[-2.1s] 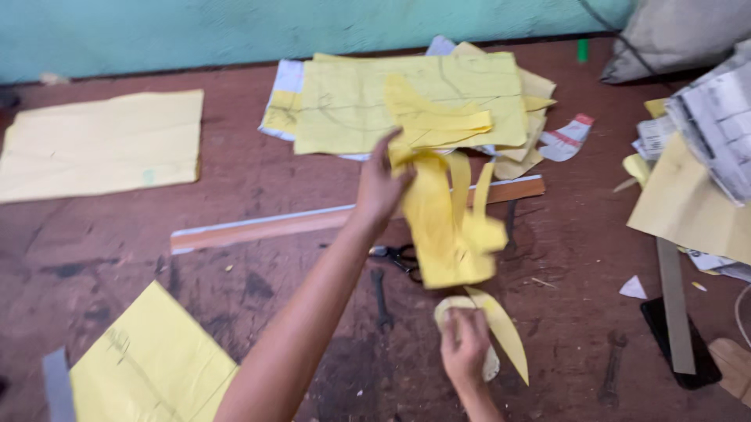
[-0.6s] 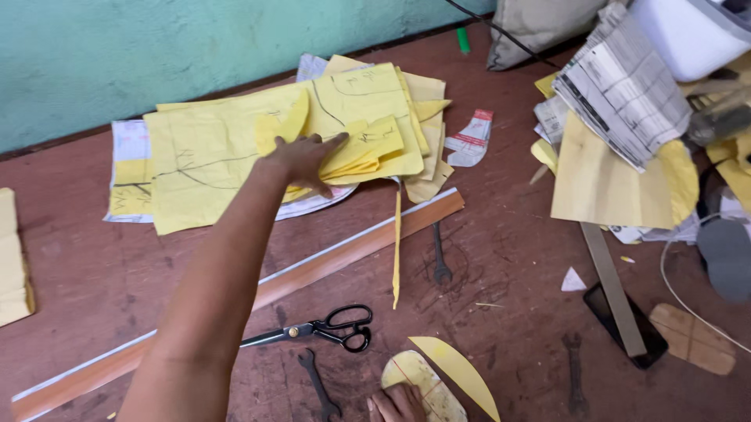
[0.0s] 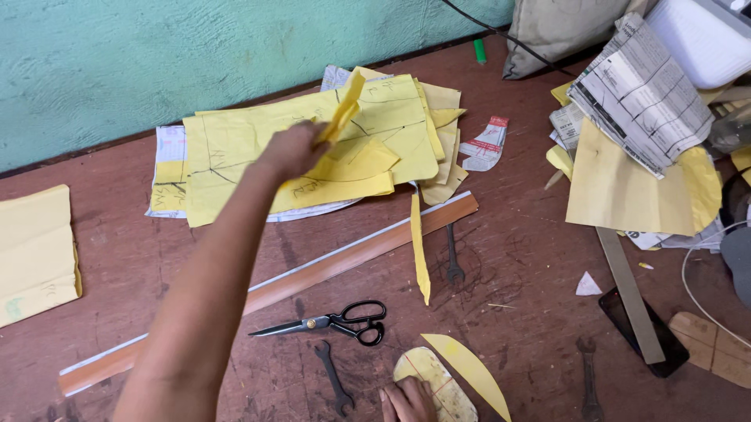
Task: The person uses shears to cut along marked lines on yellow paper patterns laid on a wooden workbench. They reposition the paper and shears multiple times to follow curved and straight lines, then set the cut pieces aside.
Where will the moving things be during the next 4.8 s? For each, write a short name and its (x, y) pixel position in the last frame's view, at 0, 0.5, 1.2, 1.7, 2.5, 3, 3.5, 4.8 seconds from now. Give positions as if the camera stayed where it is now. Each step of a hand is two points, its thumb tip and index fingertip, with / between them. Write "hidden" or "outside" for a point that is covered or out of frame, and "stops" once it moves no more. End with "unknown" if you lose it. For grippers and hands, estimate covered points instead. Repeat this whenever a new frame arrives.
curved yellow pattern pieces: (340, 152) (354, 171) (458, 208) (446, 213) stops
stack of large yellow pattern sheets: (299, 147) (299, 147) (299, 147) (299, 147) (288, 148) (195, 175) (169, 211) (169, 211)
left hand: (330, 152)/(329, 130) (349, 201)/(361, 167) (490, 241)/(500, 197) (275, 229)/(305, 174) (300, 193)/(310, 170) (218, 219)/(224, 199) (344, 242)/(328, 193) (306, 289)/(296, 268)
right hand: (384, 396)/(387, 388) (383, 393)/(387, 384) (384, 391)/(385, 383) (385, 394)/(388, 385) (388, 383)/(390, 378) (392, 390)/(396, 383) (397, 384)/(400, 377) (402, 376)/(396, 364)

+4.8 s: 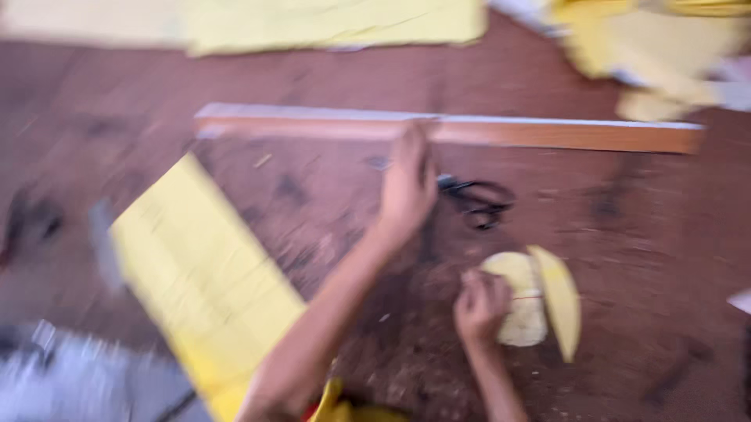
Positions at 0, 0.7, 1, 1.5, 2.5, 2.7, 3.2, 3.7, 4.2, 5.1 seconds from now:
yellow pattern sheet with marked lines: (205, 287) (192, 295) (193, 284) (223, 306) (218, 297) (218, 293) (221, 301) stops
black tailor's shears: (452, 190) (452, 190) (452, 190) (452, 190) (403, 212) (374, 322) outside outside (307, 416) (298, 413)
left hand: (424, 158)/(424, 131) (288, 346)/(249, 325) (290, 322)/(275, 282) (314, 316)/(289, 284) (313, 341)/(313, 299) (311, 338)/(313, 295) (313, 342)/(316, 302) (310, 344)/(312, 304) (309, 343)/(311, 303) (309, 338)/(309, 298)
right hand: (469, 280)/(471, 269) (419, 302)/(416, 291) (425, 302)/(428, 289) (453, 236)/(461, 193) (421, 250)/(428, 244) (373, 360)/(373, 353) outside outside outside outside

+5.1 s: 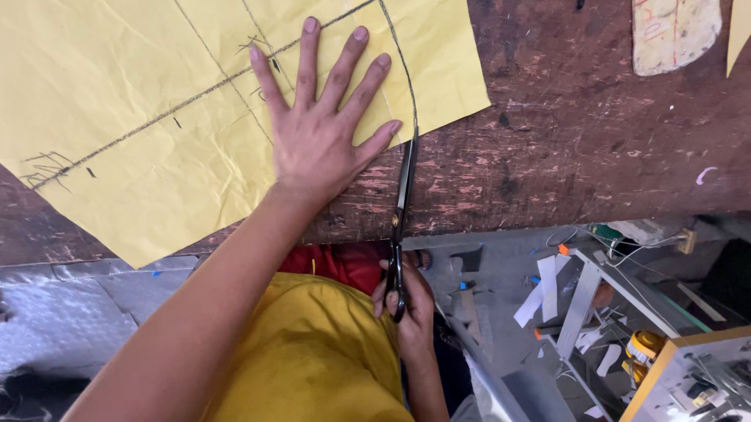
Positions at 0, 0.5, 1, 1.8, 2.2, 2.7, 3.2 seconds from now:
black tailor's shears: (399, 229) (400, 224) (406, 218) (414, 210) (419, 202) (423, 198) (429, 187)
right hand: (391, 293)/(383, 264) (392, 283)/(387, 258) (399, 279)/(396, 254) (413, 271)/(408, 248) (421, 270)/(415, 245) (431, 263)/(425, 240) (439, 256)/(434, 232)

